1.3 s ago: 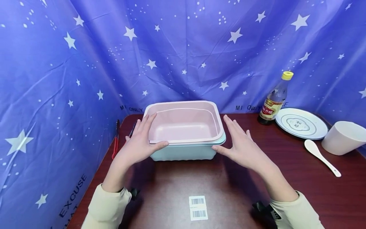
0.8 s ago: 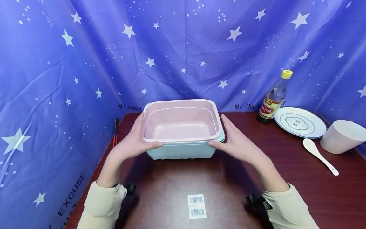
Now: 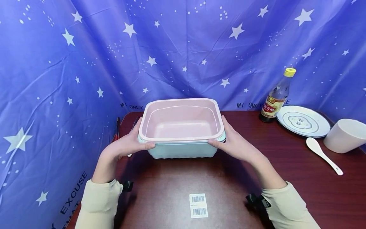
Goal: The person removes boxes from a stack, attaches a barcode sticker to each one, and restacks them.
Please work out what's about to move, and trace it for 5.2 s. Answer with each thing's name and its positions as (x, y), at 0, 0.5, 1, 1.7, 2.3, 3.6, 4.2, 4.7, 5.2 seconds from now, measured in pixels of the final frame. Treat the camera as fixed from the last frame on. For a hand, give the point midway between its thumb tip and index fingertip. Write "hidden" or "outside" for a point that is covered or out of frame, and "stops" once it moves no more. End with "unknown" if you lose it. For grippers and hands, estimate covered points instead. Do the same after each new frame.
pink plastic basins (nested): (182, 121) (181, 121) (182, 120) (181, 116) (183, 111) (192, 105) (217, 103) (240, 105) (259, 106)
left hand: (152, 130) (153, 130) (155, 130) (152, 122) (151, 117) (150, 114) (173, 110) (192, 110) (208, 110)
right hand: (215, 126) (214, 127) (216, 126) (218, 122) (224, 119) (242, 113) (268, 109) (292, 110) (315, 113)

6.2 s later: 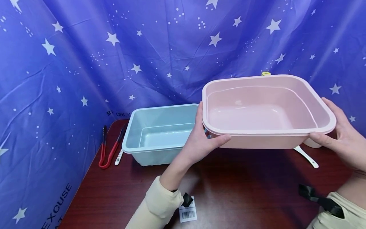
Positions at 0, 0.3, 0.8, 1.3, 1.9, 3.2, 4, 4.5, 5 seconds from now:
pink plastic basins (nested): (265, 111) (265, 115) (258, 118) (260, 123) (259, 128) (249, 135) stops
left hand: (218, 116) (221, 119) (218, 121) (223, 125) (229, 130) (224, 139) (221, 149) (208, 170) (191, 181)
right hand: (321, 117) (319, 118) (310, 123) (311, 128) (305, 132) (292, 140) (314, 111) (284, 109) (217, 151)

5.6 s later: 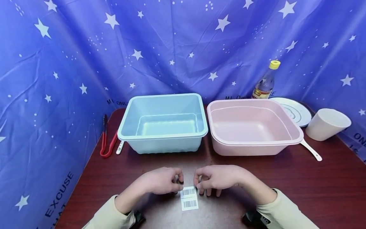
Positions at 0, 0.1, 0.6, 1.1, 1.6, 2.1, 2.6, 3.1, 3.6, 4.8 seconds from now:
barcode sticker backing sheet: (189, 198) (189, 198) (189, 198) (186, 197) (184, 194) stops
left hand: (184, 188) (183, 188) (187, 183) (186, 183) (182, 185) (184, 180) (175, 192) (178, 193) stops
right hand: (200, 189) (200, 189) (197, 188) (193, 182) (196, 184) (196, 179) (201, 196) (197, 193) (192, 195) (191, 190)

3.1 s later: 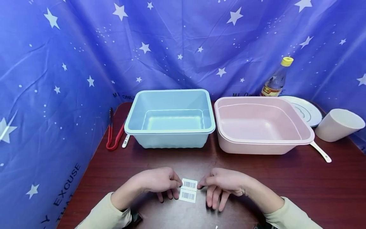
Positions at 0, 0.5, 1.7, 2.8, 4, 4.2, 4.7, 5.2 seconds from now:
barcode sticker backing sheet: (188, 191) (187, 191) (188, 191) (197, 164) (200, 166) (200, 168) (200, 164) (197, 170)
left hand: (183, 190) (186, 191) (185, 190) (192, 167) (196, 168) stops
right hand: (203, 190) (198, 192) (197, 186) (201, 172) (204, 170) (205, 173) (199, 166) (198, 169)

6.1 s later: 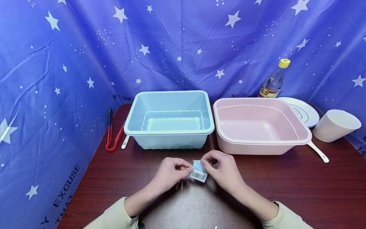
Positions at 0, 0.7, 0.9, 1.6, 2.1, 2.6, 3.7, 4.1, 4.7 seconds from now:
barcode sticker backing sheet: (198, 172) (198, 171) (198, 183) (199, 187) stops
single white barcode sticker: (204, 163) (208, 155) (206, 156) (198, 178) (207, 173) (208, 161) (177, 147) (170, 144) (169, 142)
left hand: (195, 171) (194, 173) (195, 180) (197, 171) (200, 172) (202, 164) (174, 151) (167, 150) (167, 148)
right hand: (205, 163) (216, 151) (214, 152) (202, 170) (203, 170) (220, 160) (187, 151) (178, 151) (177, 150)

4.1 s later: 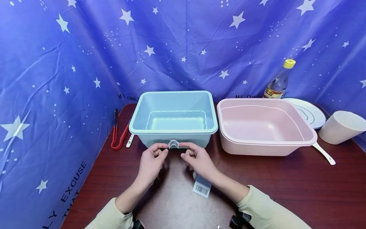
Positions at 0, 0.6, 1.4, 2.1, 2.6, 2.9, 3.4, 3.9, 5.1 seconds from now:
barcode sticker backing sheet: (202, 186) (202, 186) (202, 186) (202, 186) (202, 186) (202, 186) (200, 184) (198, 174) (201, 170)
left hand: (171, 150) (171, 148) (170, 147) (181, 161) (191, 170) (195, 172) (196, 177) (196, 171) (202, 177)
right hand: (182, 151) (181, 150) (180, 155) (200, 167) (209, 174) (212, 177) (209, 180) (206, 176) (200, 184)

